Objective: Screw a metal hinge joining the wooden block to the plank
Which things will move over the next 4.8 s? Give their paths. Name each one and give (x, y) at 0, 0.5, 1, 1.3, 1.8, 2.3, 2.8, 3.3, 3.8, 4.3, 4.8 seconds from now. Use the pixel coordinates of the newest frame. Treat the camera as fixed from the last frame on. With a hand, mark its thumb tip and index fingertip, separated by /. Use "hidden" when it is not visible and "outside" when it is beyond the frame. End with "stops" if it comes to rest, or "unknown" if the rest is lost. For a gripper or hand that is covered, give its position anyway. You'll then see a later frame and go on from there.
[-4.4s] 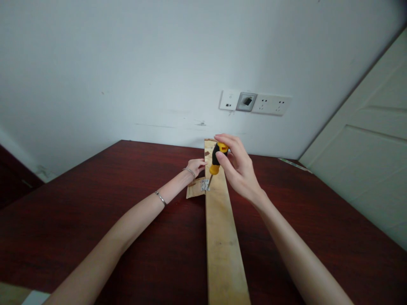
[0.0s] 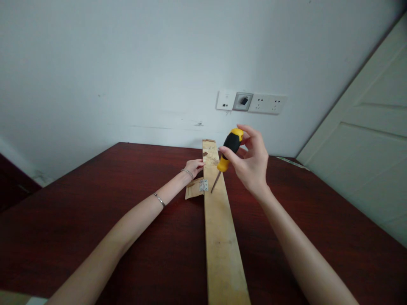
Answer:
yellow and black screwdriver: (225, 160) (242, 176) (238, 185) stops
long wooden plank: (219, 214) (219, 214) (219, 214) (219, 214) (219, 214) (219, 214) (215, 210) (217, 206) (217, 205) (211, 206) (211, 208)
small hinged wooden block: (193, 189) (193, 189) (193, 189) (193, 189) (193, 189) (193, 189) (193, 189) (193, 189) (192, 186) (186, 182) (206, 176)
left hand: (207, 164)/(206, 160) (206, 165)/(206, 159) (206, 164)/(205, 160) (206, 165)/(205, 160) (206, 164)/(205, 159) (204, 158)/(204, 157) (206, 163)/(205, 159) (206, 161)/(205, 159) (195, 190)/(199, 174) (181, 192)/(189, 178) (206, 187)/(216, 166)
right hand: (223, 149)/(236, 127) (236, 164)/(238, 160) (230, 174)/(232, 169) (230, 174)/(231, 169) (236, 171)/(241, 164) (206, 220)/(232, 198) (205, 226)/(223, 212) (208, 221)/(225, 209) (209, 220)/(223, 208) (205, 221)/(217, 210) (204, 221)/(217, 210)

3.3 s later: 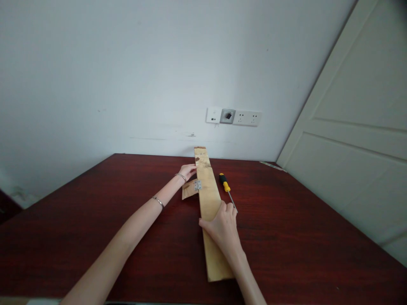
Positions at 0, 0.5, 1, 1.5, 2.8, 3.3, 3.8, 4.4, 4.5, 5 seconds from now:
long wooden plank: (210, 201) (209, 200) (205, 200) (205, 202) (208, 201) (209, 199) (235, 191) (286, 201) (287, 202) (283, 201)
small hinged wooden block: (189, 190) (188, 189) (183, 185) (200, 179) (193, 180) (190, 185) (208, 178) (255, 189) stops
left hand: (200, 168)/(198, 166) (191, 193)/(194, 179) (178, 195)/(186, 182) (201, 188)/(208, 171) (194, 187)/(199, 163) (186, 197)/(188, 184) (194, 183)/(193, 168) (209, 183)/(209, 176) (210, 183)/(210, 176) (210, 184)/(212, 178)
right hand: (204, 218)/(218, 207) (204, 217)/(215, 206) (201, 218)/(211, 208) (200, 219)/(210, 208) (204, 218)/(214, 209) (204, 213)/(216, 205) (230, 207)/(241, 195) (286, 214)/(293, 204) (286, 214)/(293, 205) (284, 214)/(290, 203)

